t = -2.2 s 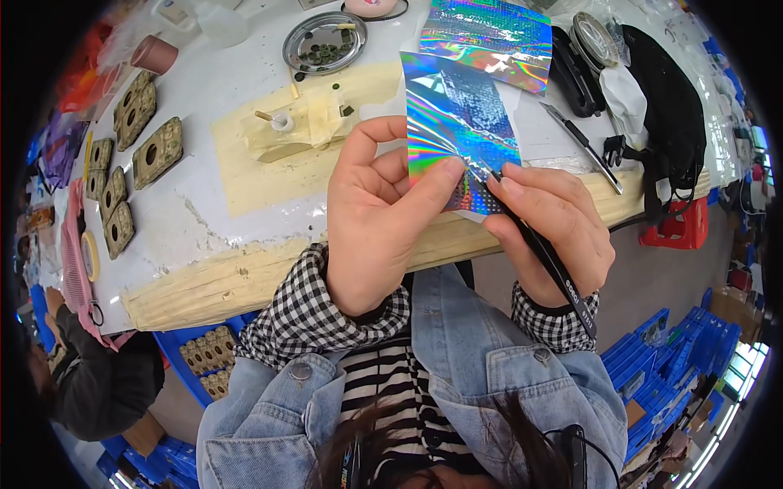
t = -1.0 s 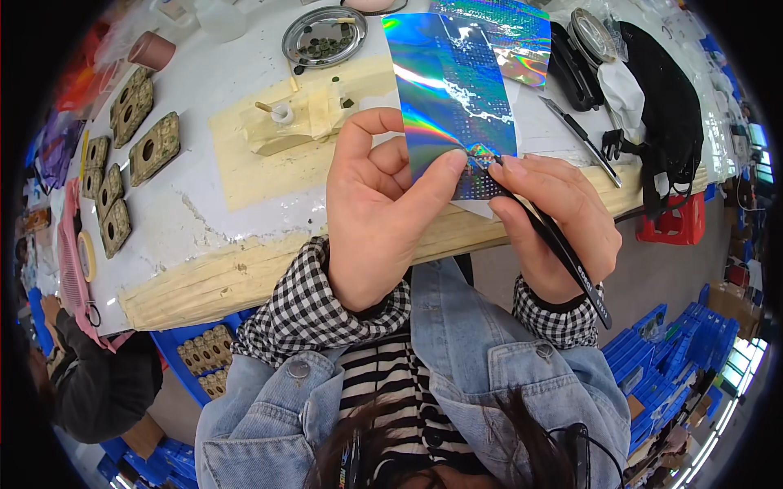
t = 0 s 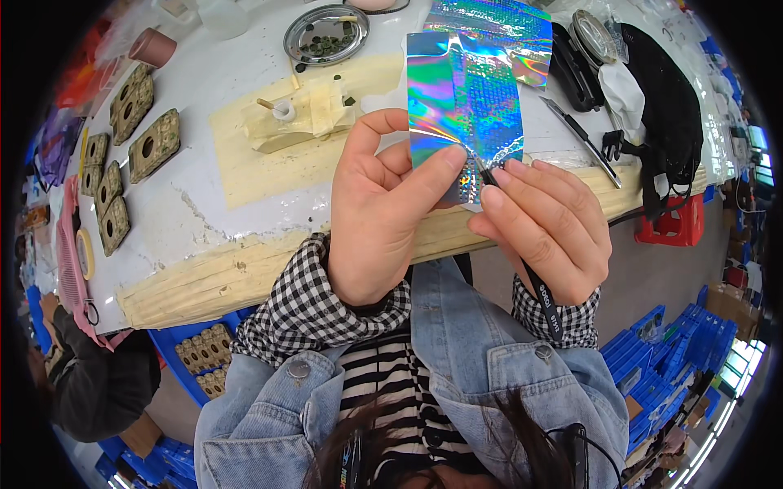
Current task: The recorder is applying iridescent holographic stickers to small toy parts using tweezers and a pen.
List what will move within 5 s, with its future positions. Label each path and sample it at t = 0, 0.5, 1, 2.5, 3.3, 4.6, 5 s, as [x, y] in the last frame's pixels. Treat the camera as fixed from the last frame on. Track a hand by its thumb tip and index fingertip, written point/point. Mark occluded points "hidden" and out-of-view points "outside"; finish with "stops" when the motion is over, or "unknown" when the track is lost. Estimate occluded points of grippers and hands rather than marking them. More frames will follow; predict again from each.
holographic sticker sheet: [465, 116] [463, 114] [462, 114] [459, 111] [463, 113] [426, 106] [428, 101]
black tweezers: [524, 251] [527, 252] [525, 252] [528, 250] [530, 249] [569, 201] [569, 196]
left hand: [451, 152]/[422, 117] [452, 155]/[419, 116] [452, 157]/[416, 115] [452, 156]/[416, 114] [454, 156]/[418, 115] [409, 136]/[375, 101] [415, 136]/[381, 99]
right hand: [477, 214]/[488, 189] [477, 218]/[487, 190] [475, 217]/[486, 189] [474, 221]/[485, 191] [477, 221]/[488, 191] [525, 178]/[531, 152] [525, 177]/[532, 148]

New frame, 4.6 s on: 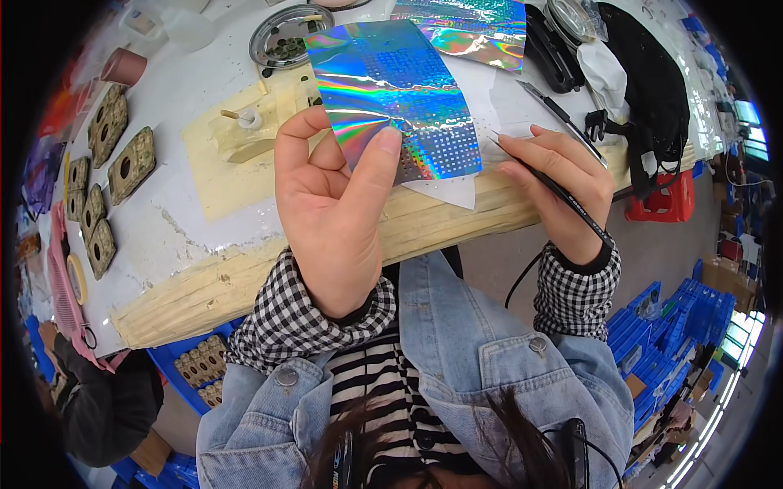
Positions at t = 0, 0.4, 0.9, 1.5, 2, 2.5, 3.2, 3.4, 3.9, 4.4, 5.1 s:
holographic sticker sheet: [394, 100] [396, 95] [397, 96] [424, 107] [421, 106] [417, 102] [410, 96] [414, 99] [411, 98] [412, 96] [419, 106]
black tweezers: [553, 186] [553, 181] [550, 198] [530, 242] [522, 236] [520, 237] [520, 237] [519, 237] [522, 235] [524, 235] [505, 245]
left hand: [378, 133]/[342, 100] [385, 132]/[348, 97] [387, 132]/[346, 96] [419, 149]/[370, 103] [417, 151]/[369, 106] [419, 154]/[368, 107] [418, 151]/[369, 105] [419, 152]/[370, 107] [418, 152]/[370, 106] [420, 154]/[368, 108] [419, 147]/[380, 109]
right hand: [506, 166]/[510, 138] [506, 164]/[511, 135] [507, 169]/[509, 139] [463, 224]/[467, 179] [456, 222]/[460, 174] [453, 218]/[457, 174] [452, 219]/[456, 173] [458, 227]/[462, 174] [461, 226]/[464, 170] [461, 223]/[462, 166] [447, 226]/[448, 180]

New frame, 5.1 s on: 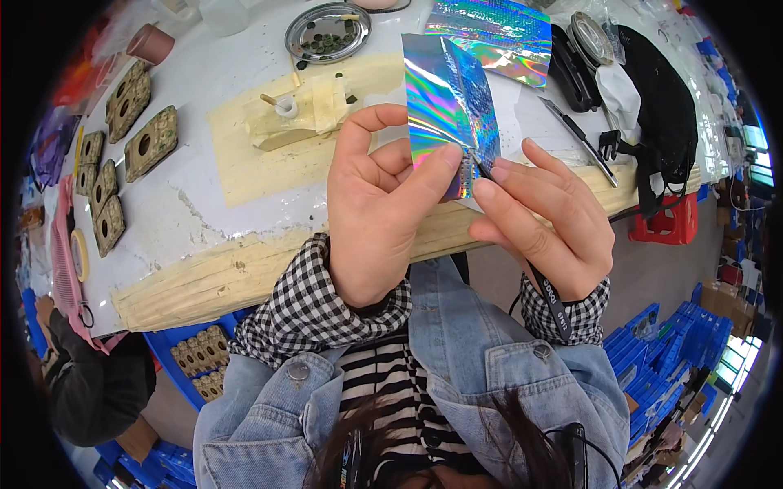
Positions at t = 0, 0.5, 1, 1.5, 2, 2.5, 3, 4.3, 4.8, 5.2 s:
holographic sticker sheet: [451, 112] [452, 112] [455, 111] [448, 106] [419, 86] [421, 89] [422, 91] [491, 28] stops
black tweezers: [524, 249] [525, 249] [533, 251] [567, 243] [562, 210] [557, 210] [572, 201] [600, 29] [682, 266] [607, 338]
camouflage toy tank hull: [150, 143] [150, 143] [150, 143] [150, 143] [150, 143] [150, 143] [150, 143] [150, 143] [163, 132] [186, 237]
left hand: [450, 151]/[413, 112] [449, 152]/[414, 112] [448, 154]/[411, 111] [439, 152]/[397, 109] [396, 137]/[353, 88] [399, 141]/[358, 86] [397, 141]/[357, 88] [203, 263]/[205, 260] [159, 155]/[146, 103] [185, 264]/[165, 204]
right hand: [469, 229]/[477, 185] [471, 231]/[478, 186] [475, 236]/[482, 188] [510, 227]/[527, 185] [519, 186]/[525, 157] [516, 185]/[523, 173] [540, 178]/[541, 173] outside/[586, 1] [729, 228]/[665, 178] [544, 358]/[587, 289]

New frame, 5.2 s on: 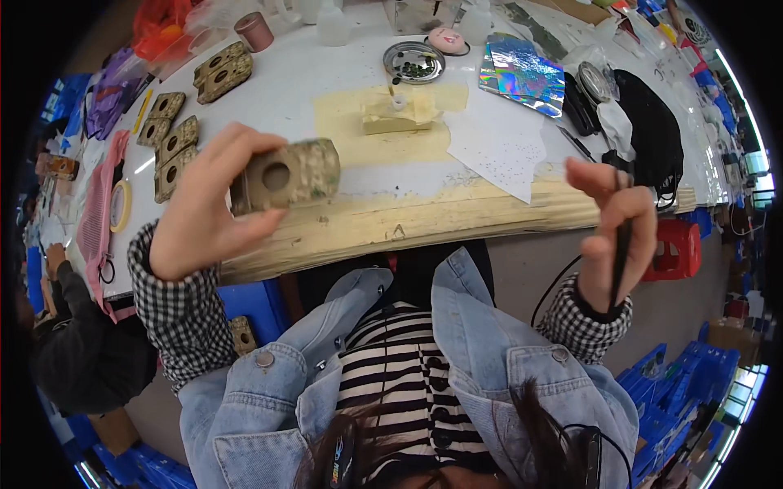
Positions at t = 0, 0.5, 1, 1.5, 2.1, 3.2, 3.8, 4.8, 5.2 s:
black tweezers: [621, 238] [435, 280] [457, 184] [432, 112] [441, 149] [447, 165] [455, 116] [589, 175] [586, 164]
camouflage toy tank hull: [285, 176] [352, 277] [305, 170] [334, 188] [377, 189] [371, 189] [366, 194] [414, 201] [417, 199]
small yellow-handled glue applicator: [391, 92] [391, 92] [391, 92] [389, 91] [382, 144] [395, 157] [409, 77] [402, 91] [402, 91]
left hand: [271, 203]/[278, 142] [342, 302]/[343, 226] [252, 173]/[323, 136] [281, 169]/[360, 143] [320, 171]/[386, 155] [319, 167]/[380, 152] [297, 176]/[369, 154] [354, 174]/[429, 156] [364, 168]/[431, 156]
right hand: [584, 247]/[600, 219] [384, 319]/[425, 283] [392, 159]/[416, 142] [398, 95]/[408, 86] [396, 143]/[389, 128] [400, 152]/[395, 145] [415, 77]/[423, 73] [567, 164]/[558, 156] [563, 156]/[549, 159]

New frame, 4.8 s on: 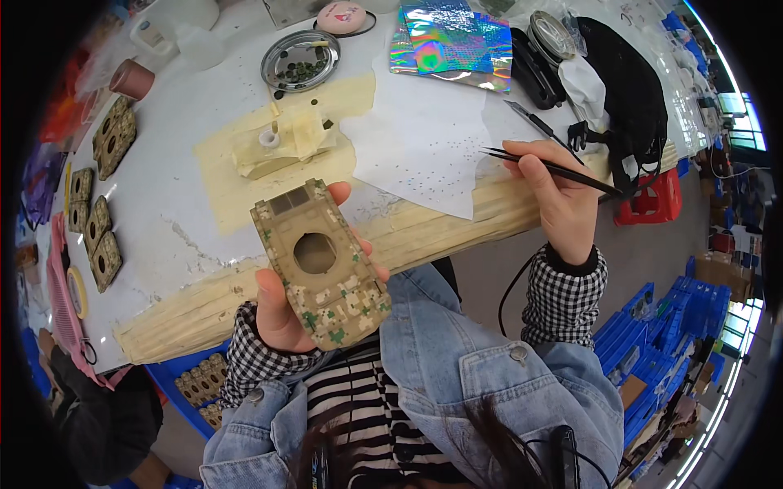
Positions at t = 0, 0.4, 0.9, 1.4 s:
black tweezers: [553, 170] [549, 155] stops

